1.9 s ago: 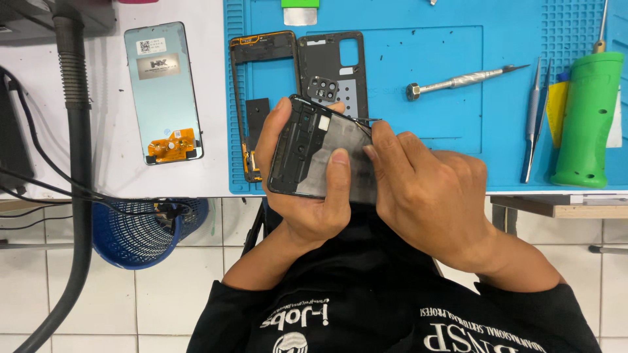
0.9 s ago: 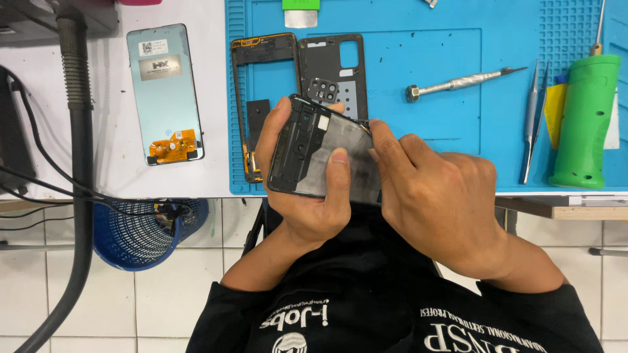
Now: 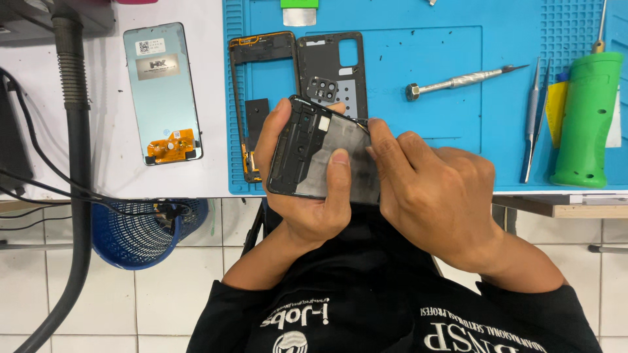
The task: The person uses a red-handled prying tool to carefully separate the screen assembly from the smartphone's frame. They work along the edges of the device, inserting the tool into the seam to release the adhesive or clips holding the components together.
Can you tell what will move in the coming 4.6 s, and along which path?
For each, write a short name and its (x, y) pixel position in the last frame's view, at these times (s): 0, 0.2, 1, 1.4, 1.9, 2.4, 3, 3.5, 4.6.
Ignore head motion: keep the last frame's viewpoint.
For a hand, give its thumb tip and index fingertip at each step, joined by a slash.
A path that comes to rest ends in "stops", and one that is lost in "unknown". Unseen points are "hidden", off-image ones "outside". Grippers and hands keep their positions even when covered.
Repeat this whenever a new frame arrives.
right hand: (383, 139)/(376, 124) (379, 140)/(370, 117) (381, 145)/(376, 123) (378, 149)/(376, 124) (391, 157)/(378, 120) (382, 145)/(377, 123) (390, 145)/(375, 121) (378, 139)/(371, 123) (374, 136)/(374, 132)

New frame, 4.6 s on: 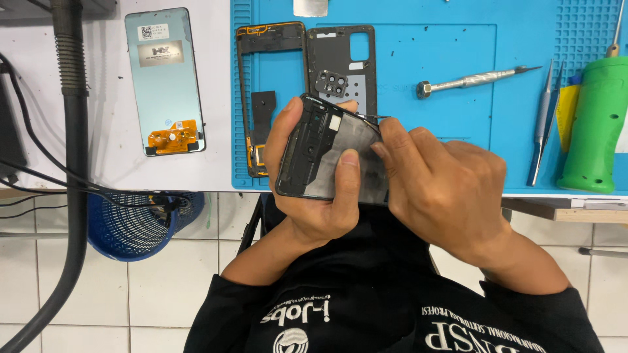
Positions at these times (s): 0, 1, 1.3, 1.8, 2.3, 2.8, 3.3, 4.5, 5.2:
black phone chassis with grey metal plate: (341, 156) (350, 162) (351, 161) (347, 161) (337, 149) (312, 151) (326, 165) (356, 116) (362, 108)
red-handled prying tool: (376, 129) (416, 143) (431, 141) (449, 139) (490, 137) (555, 110) (559, 191) (473, 147) (456, 167)
left hand: (350, 156)/(294, 105) (361, 162)/(323, 99) (362, 160)/(324, 97) (355, 158)/(315, 94) (338, 144)/(277, 65) (300, 147)/(198, 61) (318, 164)/(184, 71) (370, 105)/(312, 32) (377, 104)/(336, 42)
right hand: (386, 134)/(387, 130) (397, 132)/(392, 138) (396, 131)/(391, 136) (433, 133)/(406, 122) (430, 157)/(427, 139) (491, 109)/(487, 100) (469, 209)/(482, 169) (477, 151)/(451, 124) (428, 156)/(419, 129)

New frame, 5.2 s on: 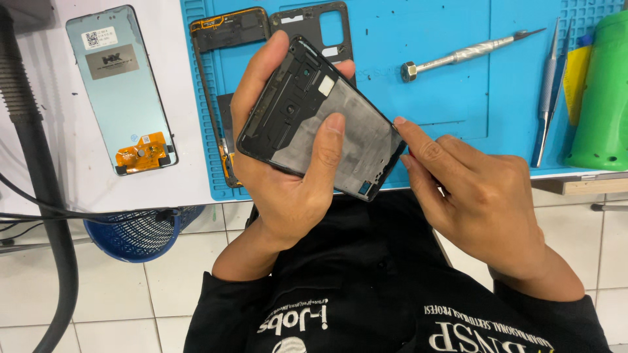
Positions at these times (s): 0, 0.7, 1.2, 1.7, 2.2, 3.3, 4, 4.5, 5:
black phone chassis with grey metal plate: (322, 121) (315, 126) (310, 128) (311, 129) (312, 131) stops
red-handled prying tool: (442, 166) (427, 185) hidden hidden hidden hidden hidden hidden hidden
left hand: (338, 114)/(281, 46) (335, 122)/(286, 56) (330, 122)/(285, 58) (332, 124)/(282, 58) (330, 125)/(281, 59) stops
right hand: (413, 152)/(400, 124) (399, 143)/(386, 114) (398, 143)/(380, 113) (397, 142)/(378, 109) (410, 148)/(384, 115) (403, 139)/(378, 110) (403, 137)/(375, 107) (402, 141)/(376, 108) (400, 144)/(376, 109)

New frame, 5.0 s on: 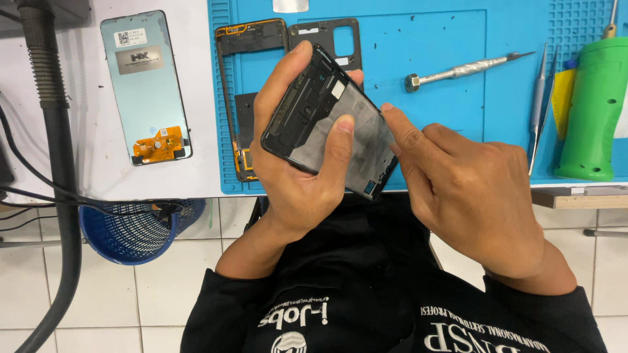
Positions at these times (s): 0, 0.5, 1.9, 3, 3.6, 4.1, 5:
right hand: (404, 144)/(384, 110) (401, 137)/(379, 102) (402, 136)/(380, 105) (403, 143)/(383, 106) (402, 133)/(379, 99) (397, 130)/(375, 96) (403, 135)/(378, 103)

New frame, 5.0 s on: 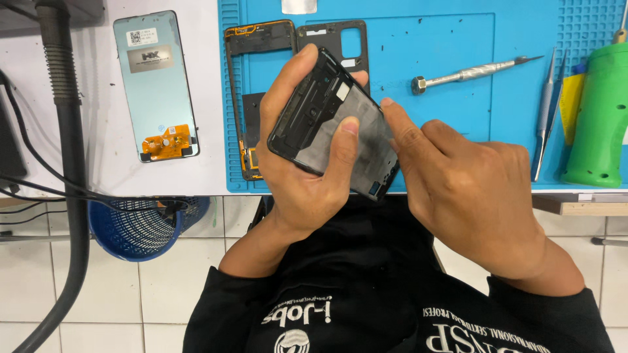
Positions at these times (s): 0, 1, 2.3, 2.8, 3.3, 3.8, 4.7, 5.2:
right hand: (409, 138)/(385, 105) (401, 130)/(379, 93) (401, 134)/(381, 95) (396, 122)/(371, 84) (397, 130)/(377, 92) (399, 133)/(381, 93) (400, 133)/(381, 92) (394, 123)/(374, 86)

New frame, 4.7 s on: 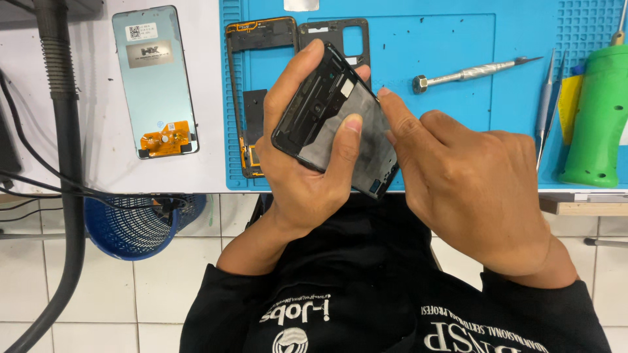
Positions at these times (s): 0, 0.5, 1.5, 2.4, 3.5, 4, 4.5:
right hand: (402, 133)/(383, 91) (396, 123)/(376, 86) (398, 127)/(380, 89) (399, 124)/(380, 87) (396, 127)/(381, 92) (393, 124)/(375, 84) (395, 112)/(361, 68)

